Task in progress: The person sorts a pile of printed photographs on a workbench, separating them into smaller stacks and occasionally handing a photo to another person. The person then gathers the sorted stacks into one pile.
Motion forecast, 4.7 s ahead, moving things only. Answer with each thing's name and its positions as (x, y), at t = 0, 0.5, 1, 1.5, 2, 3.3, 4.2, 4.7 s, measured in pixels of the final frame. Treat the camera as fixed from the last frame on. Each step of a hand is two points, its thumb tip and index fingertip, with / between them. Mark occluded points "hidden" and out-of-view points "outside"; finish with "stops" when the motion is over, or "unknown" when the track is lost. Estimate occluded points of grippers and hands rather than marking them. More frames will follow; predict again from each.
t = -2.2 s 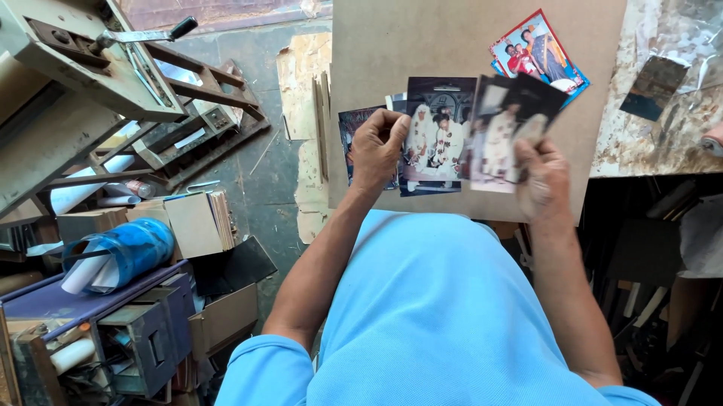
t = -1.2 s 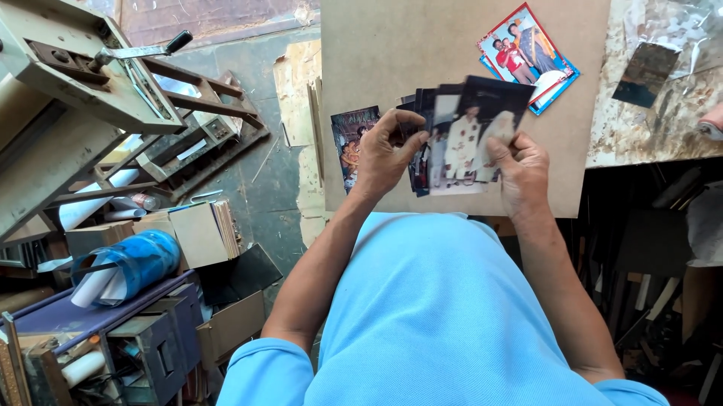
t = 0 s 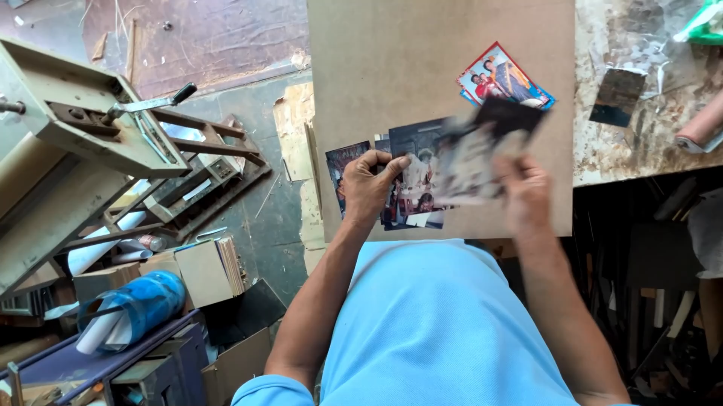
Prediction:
stack of dark wedding photographs: (413, 176) (416, 173) (410, 174) (424, 167) (404, 179) (436, 164) (449, 153) (448, 150)
bunch of photographs with bride and groom on top: (488, 151) (506, 147) (479, 151) (567, 126) (461, 155) hidden hidden hidden
left hand: (407, 161)/(399, 167) (403, 159)/(398, 164) (408, 160)/(401, 165) (404, 159)/(395, 165) (410, 163)/(401, 166) (417, 150)/(414, 150) (425, 173)/(379, 132) (366, 174)/(349, 137)
right hand: (499, 161)/(500, 164) (513, 160)/(512, 157) (487, 163)/(486, 158) (576, 145)/(567, 139) (475, 159)/(465, 157) (463, 166)/(459, 156) (457, 165)/(461, 154) (454, 168)/(456, 157)

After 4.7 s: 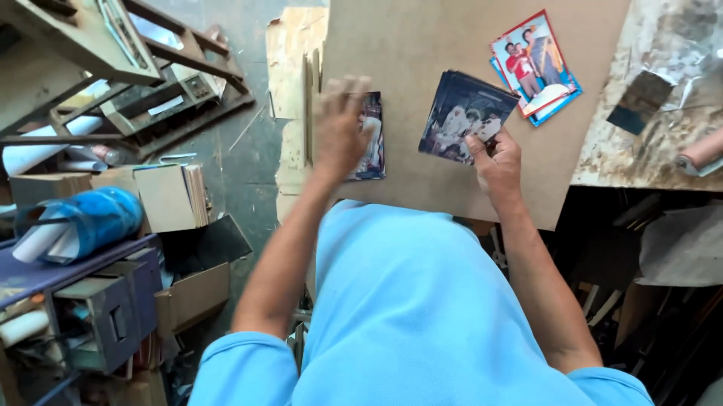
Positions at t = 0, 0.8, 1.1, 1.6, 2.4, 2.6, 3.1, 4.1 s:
stack of dark wedding photographs: (465, 117) (436, 146) (430, 151) (423, 155) (574, 59) (556, 58) (563, 61) (512, 82)
photograph of people in orange and white: (371, 138) (386, 161) (375, 172) (367, 176) hidden hidden hidden hidden
red- and blue-bordered photographs: (535, 67) (535, 67) (535, 67) (535, 67) (535, 67) (535, 67) (554, 39) hidden
left hand: (371, 126)/(363, 79) (369, 158)/(362, 121) (371, 153)/(362, 122) (364, 156)/(362, 144) (498, 87)/(477, 71) (526, 87)/(498, 75) (541, 84)/(543, 65) (484, 100)/(489, 32)
right hand: (467, 138)/(471, 127) (451, 161)/(446, 154) (444, 162)/(438, 159) (437, 167)/(432, 157) (593, 73)/(632, 26) (575, 64)/(589, 52) (563, 82)/(584, 72) (535, 108)/(538, 90)

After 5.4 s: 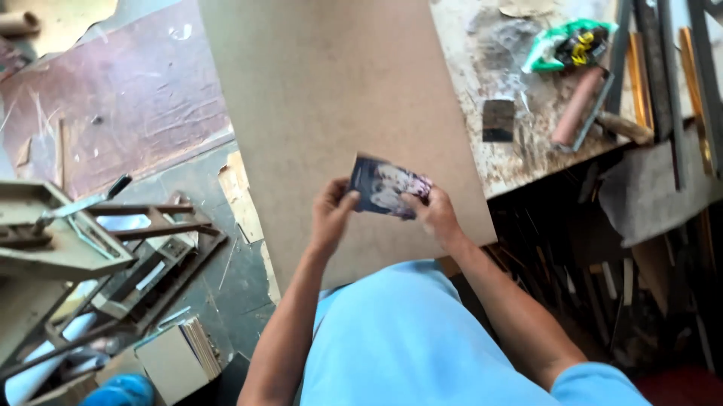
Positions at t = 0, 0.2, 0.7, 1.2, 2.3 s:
stack of dark wedding photographs: (389, 187) (375, 175) (364, 192) (362, 193) outside
left hand: (356, 194)/(356, 183) (353, 198)/(345, 162) (350, 194)/(338, 156) (360, 190)/(352, 152) (286, 269)/(287, 266)
right hand: (404, 194)/(408, 185) (394, 189)/(385, 183) (387, 212)/(405, 179) (372, 232)/(381, 198) (381, 17)/outside

